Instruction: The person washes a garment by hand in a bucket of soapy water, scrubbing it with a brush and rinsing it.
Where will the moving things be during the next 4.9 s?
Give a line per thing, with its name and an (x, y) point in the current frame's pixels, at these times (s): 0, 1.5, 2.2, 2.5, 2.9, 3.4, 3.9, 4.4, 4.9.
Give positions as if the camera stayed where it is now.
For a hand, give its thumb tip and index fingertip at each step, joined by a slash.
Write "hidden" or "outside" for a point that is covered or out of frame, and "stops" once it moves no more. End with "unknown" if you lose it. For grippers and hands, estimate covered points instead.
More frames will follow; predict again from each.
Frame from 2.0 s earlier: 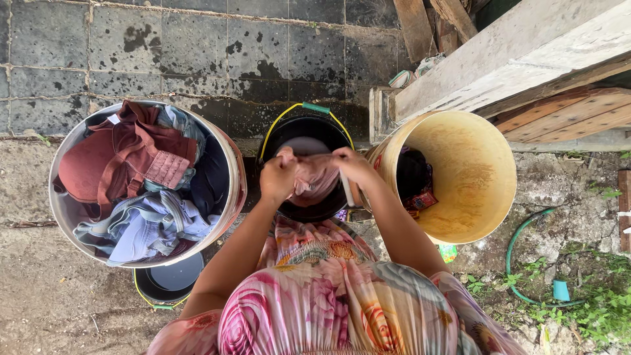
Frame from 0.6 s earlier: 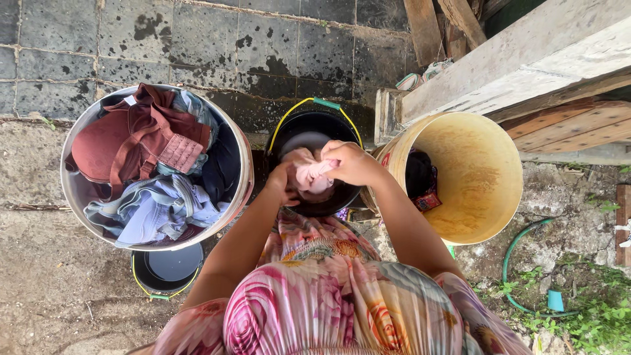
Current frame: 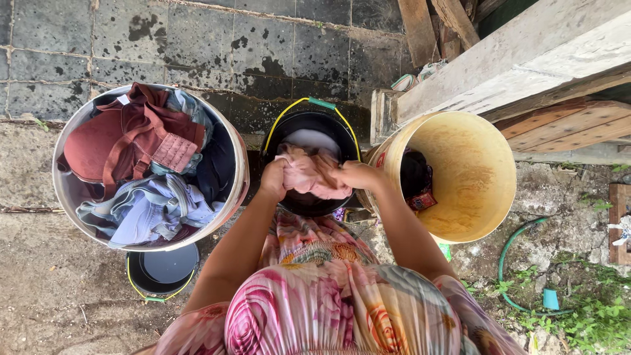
light pink garment: (313, 173) (311, 164) (325, 150) (343, 149) (347, 150) (365, 132) (341, 140) (306, 154) (346, 128)
left hand: (289, 161)/(293, 158) (301, 156)/(304, 160) (296, 148)/(293, 135) (310, 157)/(291, 123) (336, 160)/(326, 131) (307, 157)/(287, 148) (285, 138)/(287, 138) (280, 121)/(287, 124) (280, 118)/(278, 118)
right hand: (336, 180)/(338, 184) (326, 166)/(326, 156) (361, 133)/(359, 130) (385, 120)/(383, 118) (372, 106)/(370, 105) (437, 88)/(436, 80) (385, 108)/(384, 103) (326, 170)/(321, 159) (409, 94)/(403, 82)

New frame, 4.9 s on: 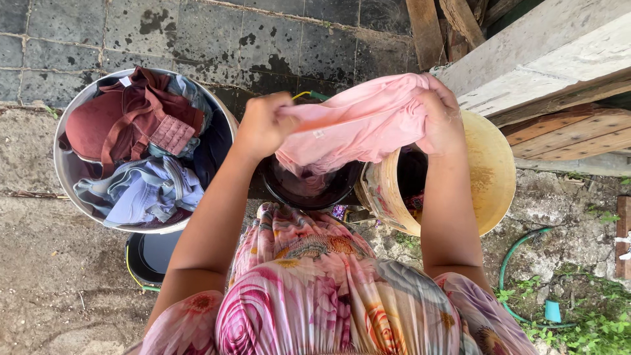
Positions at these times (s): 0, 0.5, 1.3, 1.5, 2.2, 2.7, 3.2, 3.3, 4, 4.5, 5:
light pink garment: (353, 125) (332, 142) (325, 137) (314, 151) (312, 154) (310, 154) (319, 154) (317, 151) (308, 158) (315, 157) (311, 153)
left hand: (287, 113)/(286, 113) (277, 113)/(286, 108) (299, 96)/(302, 91) (323, 115)/(324, 110) (294, 125)/(307, 127) (301, 135)/(311, 135) (270, 140)/(311, 134) (269, 130)/(302, 129) (339, 148)/(343, 142) (307, 138)/(324, 137) (306, 124)/(313, 132)
right hand: (417, 94)/(411, 82) (372, 129)/(386, 106) (367, 123)/(369, 111) (315, 148)/(311, 111) (289, 190)/(290, 182) (319, 150)/(321, 139) (317, 159)/(335, 115) (307, 172)/(322, 131) (341, 114)/(337, 139) (320, 147)/(329, 131) (312, 150)/(323, 138)

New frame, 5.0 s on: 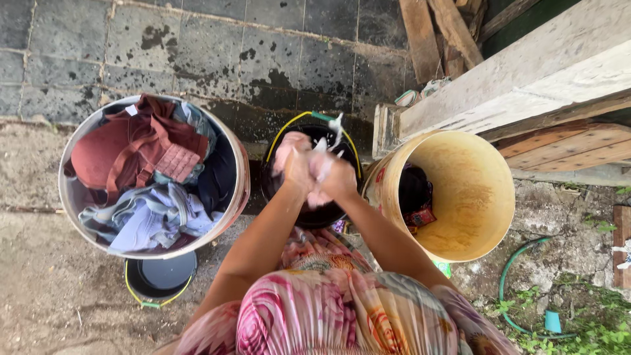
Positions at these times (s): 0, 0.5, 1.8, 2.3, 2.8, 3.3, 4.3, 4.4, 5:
light pink garment: (310, 168) (311, 171) (310, 165) (315, 180) (320, 178) (314, 165) (314, 182) (311, 179) (305, 182)
left hand: (304, 139)/(311, 146) (293, 152)/(331, 153) (302, 134)/(312, 143) (311, 143)/(313, 152) (295, 158)/(315, 162) (295, 145)/(309, 145) (325, 155)/(333, 161) (309, 152)/(334, 161) (295, 147)/(311, 151)
right hand: (311, 165)/(321, 153) (311, 169)/(327, 140) (309, 159)/(311, 140) (311, 150)/(308, 154) (323, 165)/(328, 147) (323, 154)/(324, 169) (307, 152)/(303, 148) (304, 154)/(300, 147) (311, 174)/(319, 169)

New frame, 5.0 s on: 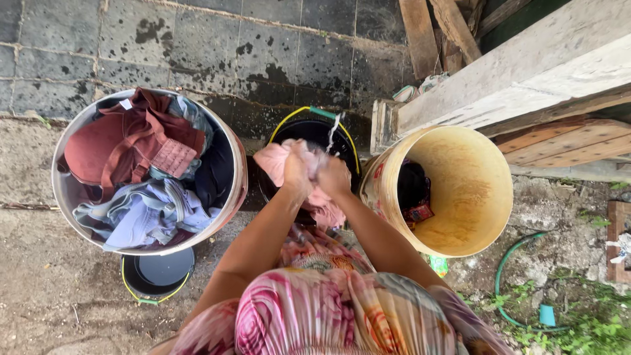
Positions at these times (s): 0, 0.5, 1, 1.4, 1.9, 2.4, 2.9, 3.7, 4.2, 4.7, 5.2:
light pink garment: (304, 177) (308, 178) (312, 177) (323, 177) (318, 181) (325, 188) (314, 175) (306, 174) (305, 167) (296, 165) (313, 172)
left hand: (293, 142)/(310, 146) (274, 150)/(312, 146) (295, 144)/(316, 142) (317, 148)/(336, 152) (297, 143)/(309, 136) (327, 167)/(323, 162) (284, 144)/(310, 147) (287, 147)/(313, 148) (304, 144)/(311, 149) (271, 132)/(299, 138) (323, 154)/(332, 158)
right hand: (310, 169)/(317, 164) (304, 170)/(316, 144) (311, 163)/(319, 154) (328, 149)/(342, 124) (305, 147)/(314, 138) (324, 145)/(322, 157) (313, 174)/(310, 142) (299, 170)/(304, 159) (316, 142)/(315, 156) (291, 182)/(300, 151) (317, 139)/(310, 144)

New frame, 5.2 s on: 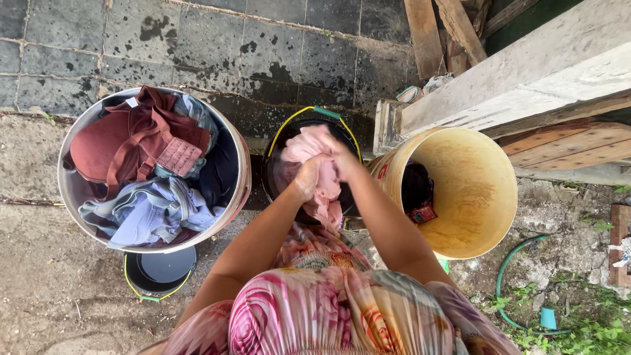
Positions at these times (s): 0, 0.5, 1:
light pink garment: (317, 170) (301, 161) (319, 173)
left hand: (328, 152)/(337, 155) (286, 131)/(311, 125) (326, 149)/(319, 156)
right hand: (322, 137)/(314, 141) (292, 174)/(307, 143) (330, 133)/(316, 144)

